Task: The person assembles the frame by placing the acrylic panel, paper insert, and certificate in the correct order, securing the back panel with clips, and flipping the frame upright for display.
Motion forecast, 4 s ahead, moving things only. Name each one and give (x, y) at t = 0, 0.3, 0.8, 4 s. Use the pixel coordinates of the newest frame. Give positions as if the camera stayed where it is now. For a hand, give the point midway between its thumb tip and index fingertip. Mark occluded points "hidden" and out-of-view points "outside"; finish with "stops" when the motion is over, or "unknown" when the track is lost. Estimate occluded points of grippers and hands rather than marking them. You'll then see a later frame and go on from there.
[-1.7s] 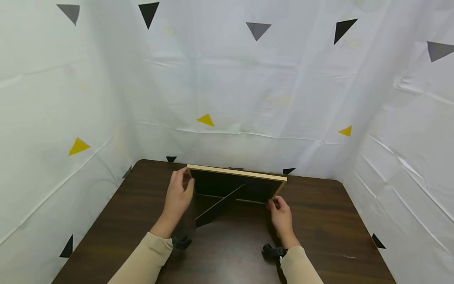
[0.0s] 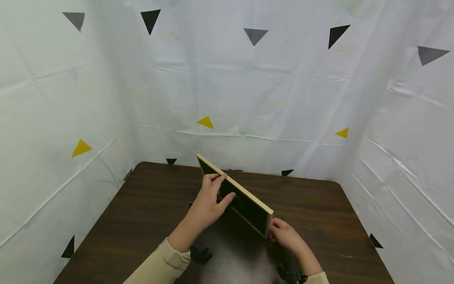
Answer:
wooden picture frame with black stand: (235, 197) (232, 200) (229, 202) (234, 221)
left hand: (232, 181) (234, 187) (238, 202) (207, 257)
right hand: (267, 224) (261, 229) (252, 234) (267, 210)

